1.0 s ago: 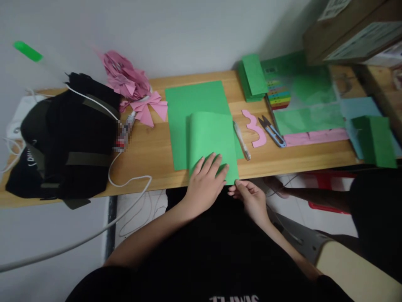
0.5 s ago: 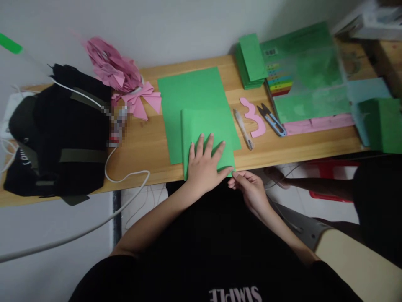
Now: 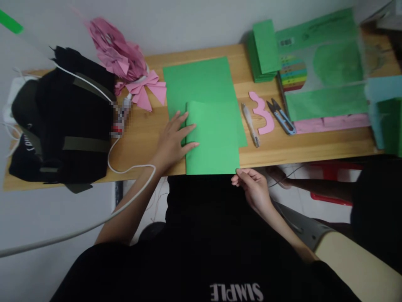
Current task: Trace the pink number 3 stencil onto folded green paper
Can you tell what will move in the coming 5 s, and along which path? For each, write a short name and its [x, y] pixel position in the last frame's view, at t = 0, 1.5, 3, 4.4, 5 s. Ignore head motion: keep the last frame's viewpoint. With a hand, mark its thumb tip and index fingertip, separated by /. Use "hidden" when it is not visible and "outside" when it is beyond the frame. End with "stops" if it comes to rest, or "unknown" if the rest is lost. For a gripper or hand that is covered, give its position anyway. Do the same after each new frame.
folded green paper sheet: [212, 138] [213, 135] [215, 129] [213, 125] [212, 124]
left hand: [198, 144]/[196, 127] [187, 154]/[188, 153] [240, 178]/[240, 160] [232, 157]/[237, 153] [237, 169]/[238, 154]
right hand: [236, 169]/[236, 177] [235, 169]/[237, 178] [239, 155]/[243, 166] [245, 155]/[245, 163] [233, 175]/[238, 151]

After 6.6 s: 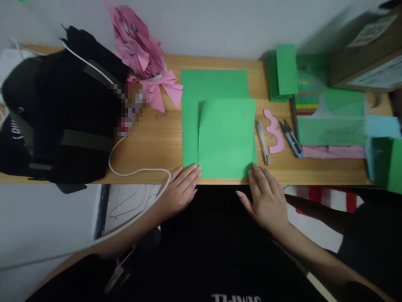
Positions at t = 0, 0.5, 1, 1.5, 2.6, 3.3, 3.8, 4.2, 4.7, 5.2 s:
folded green paper sheet: [226, 138] [225, 139] [224, 139] [225, 143] [224, 147] [222, 146] [224, 144] [228, 130] [225, 144] [228, 145]
left hand: [195, 188]/[201, 175] [190, 185]/[199, 175] [190, 186]/[199, 176] [202, 174]/[202, 171] [212, 161]/[203, 133] [205, 138]/[192, 124] [207, 134]/[201, 125] [206, 128]/[204, 123] [204, 130]/[206, 122] unknown
right hand: [237, 190]/[248, 166] [199, 207]/[197, 171] [193, 167]/[193, 137] [191, 120]/[190, 101] [193, 117]/[191, 107] [194, 106]/[195, 105] [213, 106]/[202, 94] [203, 166]/[198, 130] [232, 126]/[238, 132] [232, 122]/[237, 131]

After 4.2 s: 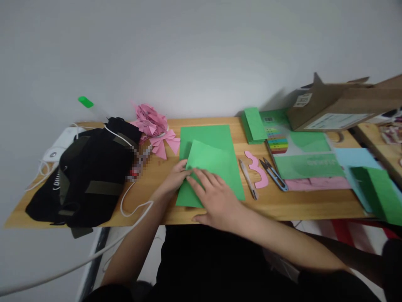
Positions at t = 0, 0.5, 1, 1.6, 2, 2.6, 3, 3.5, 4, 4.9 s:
folded green paper sheet: [215, 171] [213, 183] [215, 184] [215, 177] [209, 179] [226, 182] [217, 183] [223, 183] [246, 159] [239, 164]
right hand: [195, 205]/[190, 174] [215, 169]/[222, 172] [215, 166]/[222, 171] [230, 156]/[236, 160] [226, 163]/[222, 150] [219, 166]/[216, 169] [218, 163]/[222, 171] [219, 160]/[220, 163] [243, 121]/[242, 121] [244, 129]/[240, 116]

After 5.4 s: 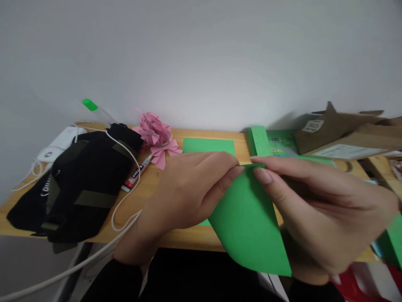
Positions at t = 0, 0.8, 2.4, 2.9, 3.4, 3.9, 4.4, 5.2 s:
folded green paper sheet: [249, 221] [240, 216] [248, 194] [245, 187] [246, 188] [248, 187] [251, 182] [266, 177]
left hand: [240, 168]/[230, 178] [235, 164]/[231, 173] [247, 156]/[225, 154] [239, 158]/[225, 156] [239, 163]/[228, 158] [240, 166]/[231, 159] [237, 160]/[229, 155] [231, 147]/[236, 150]
right hand: [257, 172]/[257, 160] [248, 171]/[236, 151] unknown

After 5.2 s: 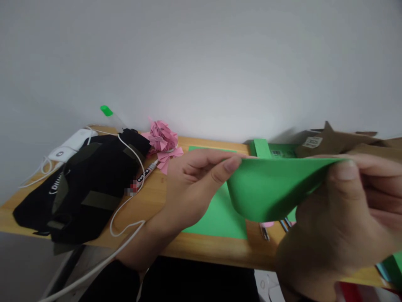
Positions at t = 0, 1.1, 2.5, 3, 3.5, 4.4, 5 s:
folded green paper sheet: [273, 185] [251, 181] [220, 230] [209, 232] stops
left hand: [244, 157]/[248, 160] [247, 165]/[239, 162] [232, 227]/[233, 214] [228, 282]/[231, 256] [232, 264]/[231, 234] [223, 242]/[232, 228] [224, 241]/[234, 227]
right hand: [326, 160]/[346, 158] [311, 186]/[310, 188] [243, 265]/[240, 266] [233, 272]/[234, 280] [231, 268]/[228, 274] [227, 252]/[228, 224] [236, 248]/[230, 224]

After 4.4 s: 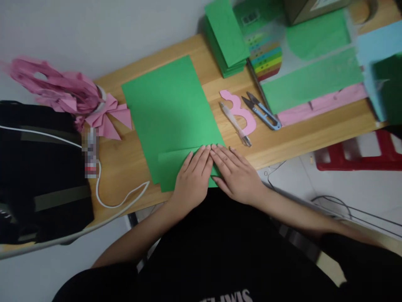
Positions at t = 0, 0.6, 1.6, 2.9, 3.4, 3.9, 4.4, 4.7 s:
folded green paper sheet: [187, 169] [189, 169] [190, 167] [188, 168] [184, 166] [192, 169] [195, 162] [195, 146]
left hand: [206, 171]/[213, 154] [207, 169]/[214, 153] [221, 180]/[217, 156] [185, 184]/[175, 153] [186, 185]/[174, 153] [187, 183]/[175, 154] [193, 147]/[188, 148] [178, 128]/[170, 144]
right hand: [213, 176]/[207, 153] [220, 170]/[209, 153] [219, 171]/[211, 152] [216, 170]/[201, 150] [183, 184]/[175, 158] [214, 193]/[210, 156] [225, 179]/[212, 182] [225, 101]/[206, 108]

